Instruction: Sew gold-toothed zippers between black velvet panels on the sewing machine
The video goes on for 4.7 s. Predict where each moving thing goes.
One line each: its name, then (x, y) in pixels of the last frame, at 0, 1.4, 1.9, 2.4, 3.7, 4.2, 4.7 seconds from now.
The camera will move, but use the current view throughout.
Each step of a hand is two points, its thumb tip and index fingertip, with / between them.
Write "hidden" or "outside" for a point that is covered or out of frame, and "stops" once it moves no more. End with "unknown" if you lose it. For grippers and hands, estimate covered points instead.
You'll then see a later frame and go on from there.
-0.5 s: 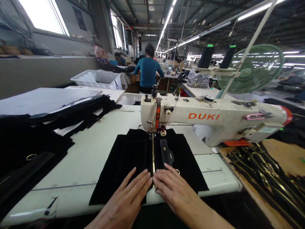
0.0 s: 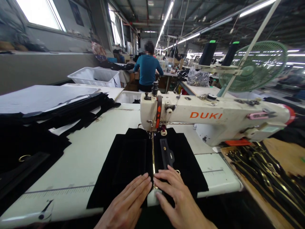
black velvet panel pair joined by a gold zipper: (152, 167) hidden hidden (151, 142) (148, 134) (148, 135) (147, 133)

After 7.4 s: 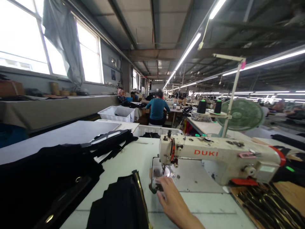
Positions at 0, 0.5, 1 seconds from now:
black velvet panel pair joined by a gold zipper: (122, 205) (119, 224) outside
right hand: (158, 196)/(151, 184) outside/(146, 223) outside

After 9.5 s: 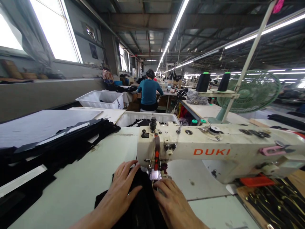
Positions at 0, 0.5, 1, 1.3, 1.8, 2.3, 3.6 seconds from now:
gold-toothed black zipper: (156, 204) (155, 204) (154, 203) (154, 203) (153, 203) (154, 196) (155, 227)
black velvet panel with white strip and leather trim: (130, 200) (125, 199) (123, 197) (124, 197) (122, 196) (125, 189) (117, 223)
left hand: (139, 183)/(142, 167) (140, 218)/(151, 188) (136, 214)/(152, 184) (134, 213)/(153, 185) (136, 214)/(152, 186) (139, 204)/(154, 179) outside
right hand: (156, 199)/(149, 194) (154, 200)/(150, 192) (153, 199)/(149, 191) (154, 199)/(149, 190) (155, 197)/(149, 184) (153, 188)/(149, 176) outside

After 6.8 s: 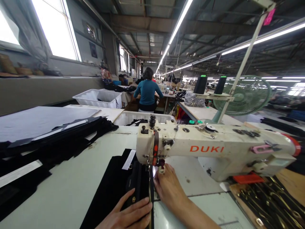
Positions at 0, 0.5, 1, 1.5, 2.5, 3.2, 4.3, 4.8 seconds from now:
gold-toothed black zipper: (152, 197) (151, 202) (150, 209) (150, 198) (148, 180) (149, 174) hidden hidden
black velvet panel with white strip and leather trim: (120, 190) (118, 194) (119, 201) (119, 187) (123, 164) (122, 159) hidden hidden
plain black velvet panel: hidden hidden hidden hidden hidden hidden outside (24, 147)
left hand: outside/(152, 221) (142, 222)/(155, 219) outside/(157, 225) (141, 224)/(153, 216) (140, 212)/(152, 179) (140, 208)/(149, 175) (100, 152)/(99, 150) (68, 136)/(70, 131)
right hand: (157, 179)/(154, 177) (157, 173)/(155, 172) (151, 160)/(152, 158) (157, 185)/(148, 178) (158, 187)/(147, 185) (159, 184)/(148, 176) unknown

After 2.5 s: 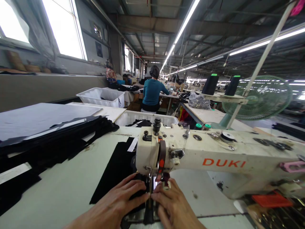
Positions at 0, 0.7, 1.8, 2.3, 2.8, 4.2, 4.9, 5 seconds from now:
gold-toothed black zipper: (150, 194) (150, 185) hidden hidden (151, 199) (152, 208) (150, 210) (149, 211)
black velvet panel with white strip and leather trim: (120, 173) (120, 167) hidden hidden (183, 195) (184, 206) stops
plain black velvet panel: hidden hidden outside (12, 149) (36, 136) (115, 207) (113, 206) (112, 206)
left hand: outside/(155, 195) outside/(150, 187) (95, 157)/(95, 154) (63, 136)/(66, 131) (10, 93)/(27, 103) (137, 226)/(153, 204) outside/(154, 194) outside/(153, 194)
right hand: (161, 204)/(148, 201) (162, 199)/(149, 188) unknown

